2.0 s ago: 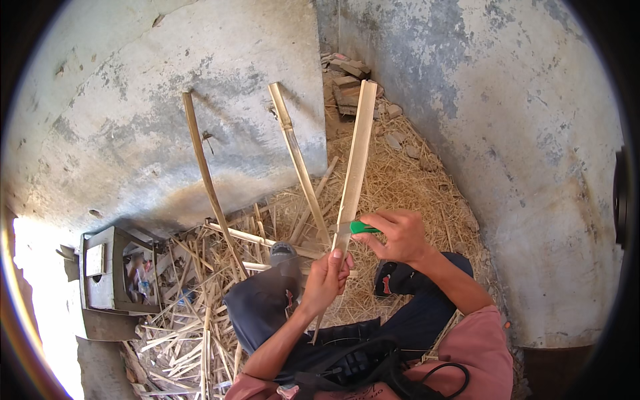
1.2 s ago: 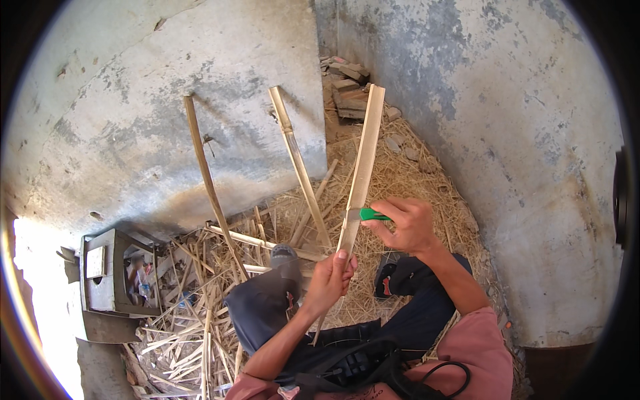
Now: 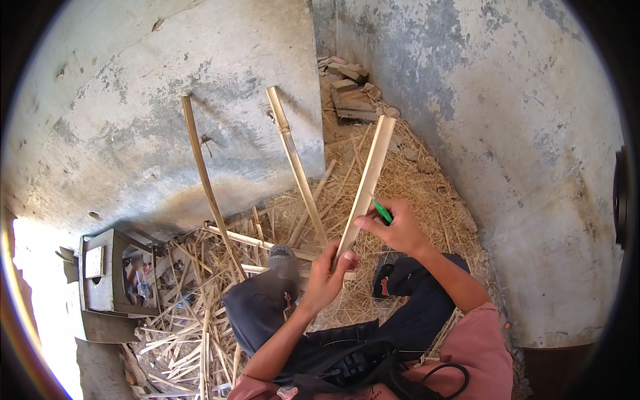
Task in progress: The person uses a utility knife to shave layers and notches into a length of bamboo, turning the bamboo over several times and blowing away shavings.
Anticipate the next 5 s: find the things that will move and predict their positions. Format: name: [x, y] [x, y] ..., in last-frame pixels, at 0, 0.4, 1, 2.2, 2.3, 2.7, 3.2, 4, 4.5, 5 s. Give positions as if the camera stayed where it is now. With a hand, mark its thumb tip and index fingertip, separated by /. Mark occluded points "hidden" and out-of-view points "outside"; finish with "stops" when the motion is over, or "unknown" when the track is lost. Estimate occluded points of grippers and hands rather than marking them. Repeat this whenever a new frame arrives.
flat bamboo strip with a pointed end: [351, 231] [341, 241] [339, 250] [336, 231] [336, 232] [336, 238] [348, 245] [339, 232] [349, 248] [340, 238]
green utility knife: [383, 211] [385, 206] [398, 199] [362, 235] [361, 236] [363, 228] [407, 184] [360, 233] [422, 179] [380, 218]
left hand: [348, 250]/[354, 249] [339, 250]/[346, 255] [341, 255]/[342, 264] [338, 250]/[342, 247] [335, 249]/[341, 248] [333, 248]/[342, 255] [344, 253]/[356, 257] [333, 248]/[340, 258] [346, 256]/[352, 250] [341, 251]/[340, 233]
right hand: [358, 222]/[361, 218] [369, 216]/[374, 200] [382, 208]/[394, 194] [346, 249]/[354, 233] [346, 249]/[353, 232] [348, 239]/[359, 226] [391, 187]/[398, 182] [347, 244]/[358, 230] [407, 179]/[412, 173] [364, 231]/[373, 214]

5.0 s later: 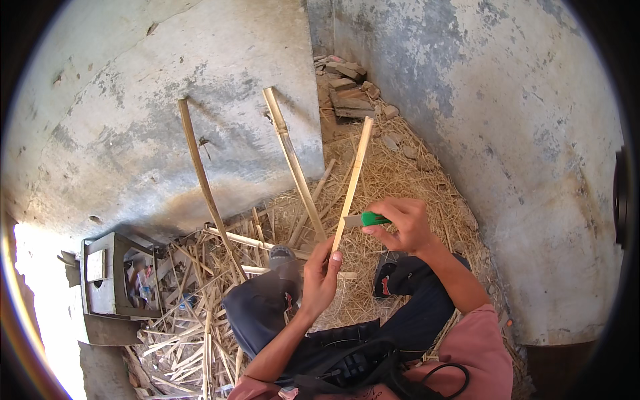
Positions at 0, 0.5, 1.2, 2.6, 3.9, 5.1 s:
flat bamboo strip with a pointed end: [338, 238] [336, 240] [339, 240] [350, 257] [338, 259] [326, 258]
green utility knife: [378, 218] [362, 234] [364, 230] [460, 147] [375, 219] [357, 234]
left hand: [339, 251]/[338, 234] [331, 250]/[336, 246] [333, 249]/[338, 237] [348, 258]/[351, 247] [342, 251]/[348, 245] [325, 246]/[335, 250]
right hand: [361, 231]/[370, 214] [348, 247]/[355, 231] [352, 240]/[361, 225] [445, 140]/[448, 137] [348, 232]/[355, 222] [341, 245]/[350, 229]

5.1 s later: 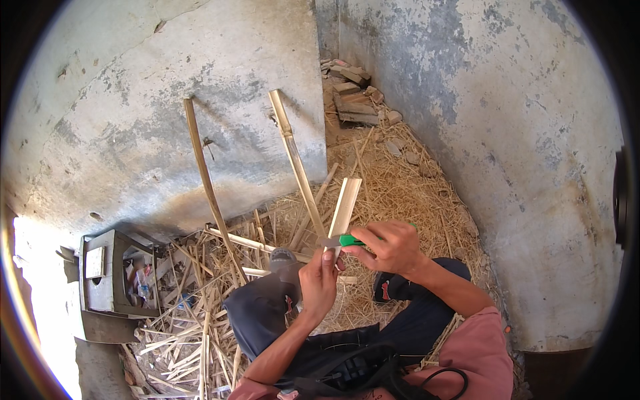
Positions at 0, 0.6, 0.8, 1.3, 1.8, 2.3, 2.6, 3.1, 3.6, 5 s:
flat bamboo strip with a pointed end: [329, 262] [334, 263] [338, 262] [337, 269] [328, 249] [342, 259] [344, 261] [334, 253] stops
green utility knife: [361, 239] [381, 209] [387, 206] [464, 154] [394, 198] [384, 212] [387, 212] [371, 237] [360, 248] [363, 246]
left hand: [328, 250]/[338, 254] [335, 253]/[343, 263] [338, 253]/[346, 264] [337, 257]/[345, 266] [325, 248]/[342, 247] [342, 254]/[353, 262] [356, 262]/[352, 256] [345, 256]/[338, 244] [338, 256]/[335, 242] [341, 254]/[341, 255]
right hand: [345, 249]/[354, 234] [365, 217]/[378, 203] [372, 212]/[384, 199] [439, 152]/[444, 147] [384, 205]/[392, 200] [359, 232]/[355, 206] [358, 235]/[354, 207] [360, 249]/[362, 231] [353, 257]/[353, 242] [357, 246]/[361, 234]

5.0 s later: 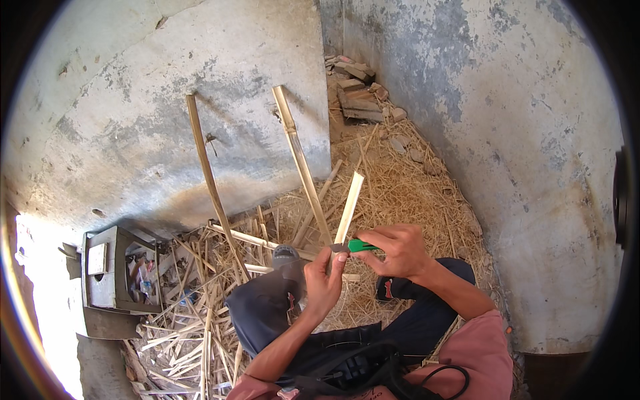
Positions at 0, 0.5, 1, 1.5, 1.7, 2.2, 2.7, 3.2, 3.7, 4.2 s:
flat bamboo strip with a pointed end: [337, 248] [339, 252] [333, 247] [332, 247] [331, 246] [329, 247] [355, 243] [356, 224] [357, 266] [328, 231]
green utility knife: [366, 245] [395, 216] [362, 249] [364, 246] [364, 244] [389, 214] [408, 212] [479, 184] [430, 197] [410, 207]
left hand: [343, 253]/[344, 253] [345, 254]/[349, 251] [339, 251]/[336, 255] [339, 250]/[336, 256] [340, 249]/[336, 255] [338, 248]/[337, 246] [369, 251]/[354, 214] [322, 256]/[315, 228] [323, 328]/[315, 310] [324, 311]/[309, 295]
right hand: [359, 245]/[364, 233] [378, 223]/[382, 207] [350, 260]/[354, 243] [351, 256]/[357, 241] [351, 255]/[359, 242] [369, 226]/[375, 209] [380, 218]/[378, 194] [465, 169]/[455, 151] [406, 199]/[398, 184] [405, 199]/[388, 194]

